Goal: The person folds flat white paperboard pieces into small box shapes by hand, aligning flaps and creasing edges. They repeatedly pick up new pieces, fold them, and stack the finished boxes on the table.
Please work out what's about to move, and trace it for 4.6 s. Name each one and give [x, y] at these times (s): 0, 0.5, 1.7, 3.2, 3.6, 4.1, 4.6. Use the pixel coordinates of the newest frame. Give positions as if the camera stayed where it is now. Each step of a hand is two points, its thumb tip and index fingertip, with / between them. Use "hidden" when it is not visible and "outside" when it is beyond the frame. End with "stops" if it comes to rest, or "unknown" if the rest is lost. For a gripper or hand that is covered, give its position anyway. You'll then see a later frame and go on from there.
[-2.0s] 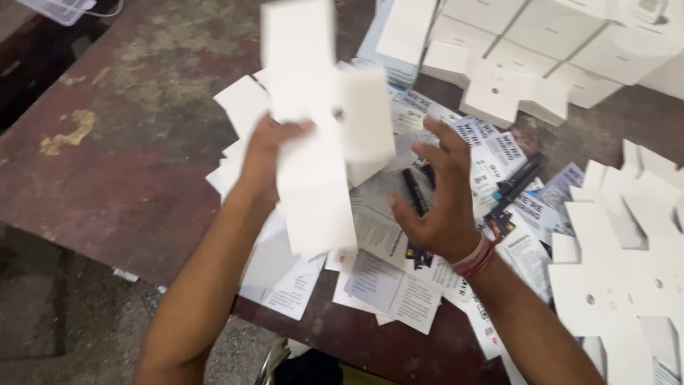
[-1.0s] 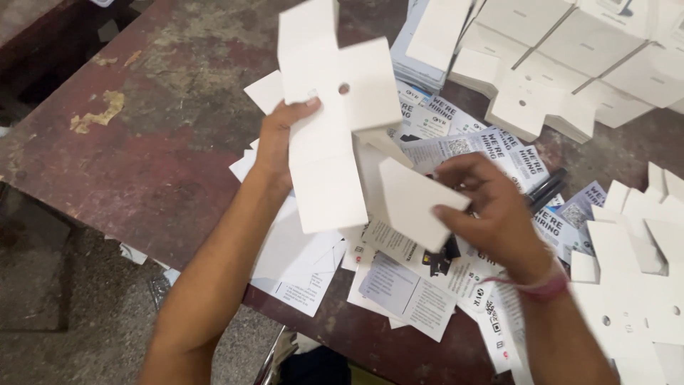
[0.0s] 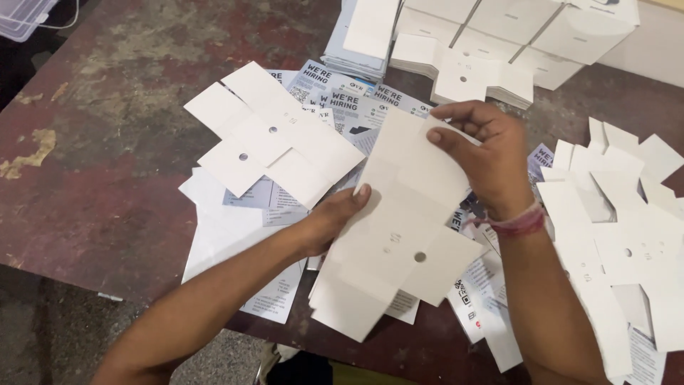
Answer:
stack of white paperboard blanks: [369, 235] [373, 215] [303, 134] [338, 173] [341, 174] [343, 175] [337, 167]
white paperboard blank: [398, 230] [379, 212] hidden hidden hidden hidden hidden
small bunch of white paperboard blanks: [275, 134] [275, 134] [275, 134] [425, 204] [418, 201] [396, 212] [392, 210]
left hand: [368, 187]/[382, 203] [374, 202]/[377, 199] [300, 135]/[312, 117] [336, 163]/[341, 153] [340, 166]/[347, 157] [341, 165]/[344, 157] [333, 157]/[342, 147]
right hand: [434, 136]/[437, 116] [427, 128]/[447, 107] [368, 183]/[390, 116] [488, 89]/[449, 109] [511, 84]/[463, 106] [410, 182]/[436, 105] [418, 191]/[413, 115]

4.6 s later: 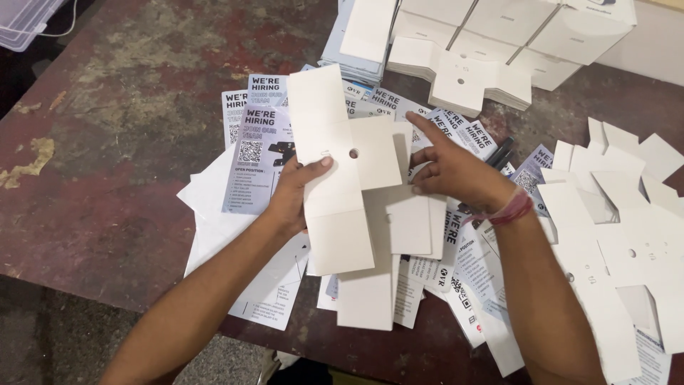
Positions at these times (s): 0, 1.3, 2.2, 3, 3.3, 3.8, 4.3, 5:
stack of white paperboard blanks: [333, 171] [365, 187] [353, 190] [351, 185] [372, 165] [446, 237] [451, 246] [451, 234]
small bunch of white paperboard blanks: [390, 214] [387, 188] hidden hidden hidden hidden hidden hidden
white paperboard blank: [590, 280] [590, 280] [590, 280] [590, 280] [590, 280] [590, 280] [603, 273] [493, 268]
left hand: [329, 162]/[339, 151] [336, 168]/[358, 169] [355, 193]/[360, 175] [354, 189]/[355, 169] [380, 180]/[379, 160] [452, 242]/[445, 227] [454, 243]/[447, 232] [447, 213]/[455, 238]
right hand: [416, 193]/[408, 118] [432, 154]/[428, 126] [389, 229]/[372, 138] [387, 223]/[366, 133] [409, 204]/[383, 108] [592, 294]/[652, 243] [556, 293]/[592, 261] [531, 312]/[561, 310]

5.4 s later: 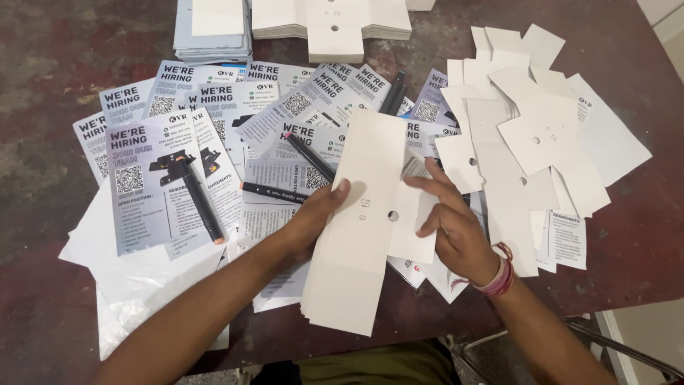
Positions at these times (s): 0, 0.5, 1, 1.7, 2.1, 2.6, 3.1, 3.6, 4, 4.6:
stack of white paperboard blanks: [360, 216] [355, 210] [356, 207] [356, 205] [354, 207] [355, 206] [348, 218] [353, 207] stops
white paperboard blank: [506, 182] [506, 182] [506, 182] [504, 172] [533, 175] [520, 209] [344, 212] [350, 204] [351, 206] hidden
left hand: [349, 183]/[363, 190] [356, 197]/[360, 188] [359, 204]/[360, 186] [356, 204]/[354, 189] [355, 204]/[351, 189] [355, 202]/[353, 187] [316, 181]/[357, 184] [338, 182]/[357, 184] [352, 199]/[356, 187] [354, 207]/[352, 187]
right hand: [434, 221]/[427, 231] [397, 247]/[399, 209] [387, 248]/[394, 192] [474, 217]/[503, 167] [547, 205]/[551, 159] [483, 209]/[490, 220] [334, 184]/[321, 173] [396, 247]/[379, 174] [393, 244]/[380, 178] [425, 203]/[427, 141]

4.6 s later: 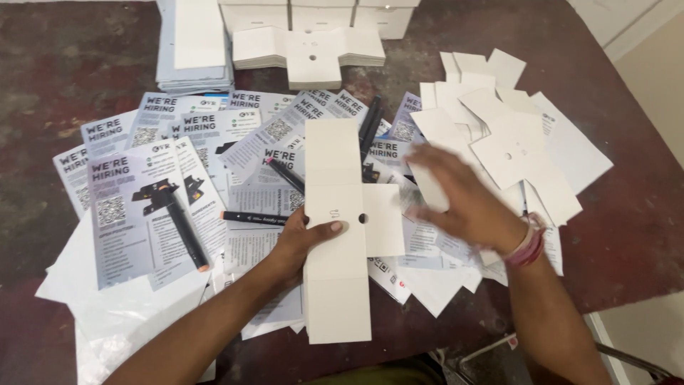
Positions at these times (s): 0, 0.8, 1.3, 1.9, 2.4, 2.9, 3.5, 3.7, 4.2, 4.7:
white paperboard blank: [449, 171] [459, 168] [451, 155] [342, 235] [332, 234] [334, 236] [338, 231] hidden hidden hidden
white paperboard blank: [520, 152] [520, 152] [520, 152] [520, 152] [520, 152] [520, 152] [520, 152] [520, 152] [524, 152] [509, 160]
left hand: [341, 227]/[339, 208] [337, 221]/[339, 206] [307, 199]/[341, 204] [303, 196]/[335, 203] [329, 212]/[338, 207] [335, 217]/[342, 209] [341, 225]/[344, 208] stops
right hand: [409, 220]/[407, 161] [429, 201]/[456, 153] [489, 182]/[479, 147] [408, 225]/[414, 236] [411, 229]/[402, 234] [376, 269]/[369, 214] [375, 268]/[359, 209] [403, 226]/[403, 173] [484, 172]/[507, 146] [477, 172]/[500, 151]

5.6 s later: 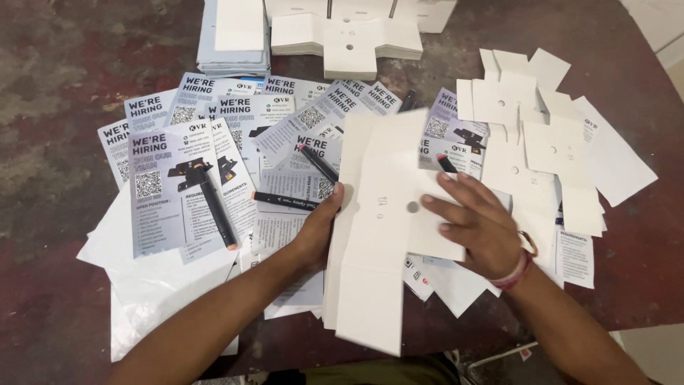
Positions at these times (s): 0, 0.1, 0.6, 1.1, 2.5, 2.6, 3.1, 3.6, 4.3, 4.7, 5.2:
white paperboard blank: [385, 219] [371, 215] [363, 217] [365, 219] hidden hidden hidden hidden hidden hidden hidden
white paperboard blank: [529, 176] [529, 176] [529, 176] [529, 176] [535, 169] [549, 164] [404, 203] [368, 216] [366, 221] [365, 221] hidden
left hand: [340, 186]/[369, 197] [340, 185]/[371, 196] [356, 196]/[375, 196] [357, 195]/[374, 194] [358, 202]/[361, 198] [356, 201]/[362, 196] [344, 188]/[370, 197] [336, 187]/[371, 197] [353, 198]/[376, 201] stops
right hand: [438, 224]/[442, 220] [427, 215]/[434, 222] [426, 237]/[413, 230] [397, 257]/[394, 195] [519, 168]/[529, 149] [543, 164]/[549, 134] [489, 201]/[467, 210] [444, 212]/[430, 223] [401, 262]/[402, 216] [402, 259]/[393, 209] [444, 200]/[453, 152]

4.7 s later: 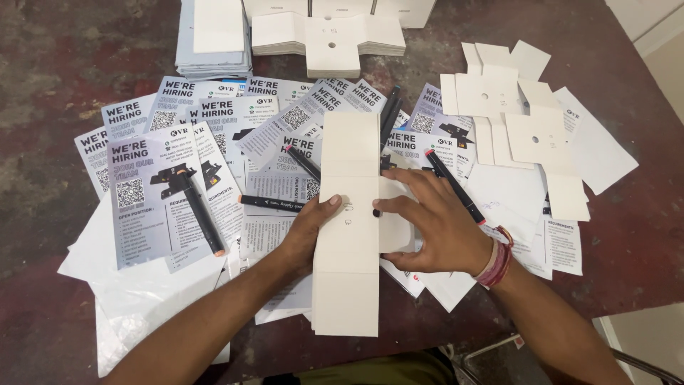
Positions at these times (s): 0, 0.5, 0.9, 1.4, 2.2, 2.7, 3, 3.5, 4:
white paperboard blank: [550, 141] [550, 141] [552, 136] [545, 136] [364, 208] [359, 219] stops
left hand: [338, 198]/[360, 197] [340, 199]/[352, 193] [339, 197]/[352, 198] [335, 195]/[349, 199] [328, 187]/[358, 199] [326, 186]/[356, 193] [325, 184]/[358, 194] [324, 184]/[363, 193] [343, 200]/[363, 197]
right hand: [390, 254]/[378, 205] [430, 194]/[438, 146] [489, 145]/[531, 128] [520, 153]/[532, 132] [430, 203]/[431, 214] [431, 206]/[434, 215] [421, 231]/[409, 206] [391, 256]/[379, 193] [394, 254]/[387, 190]

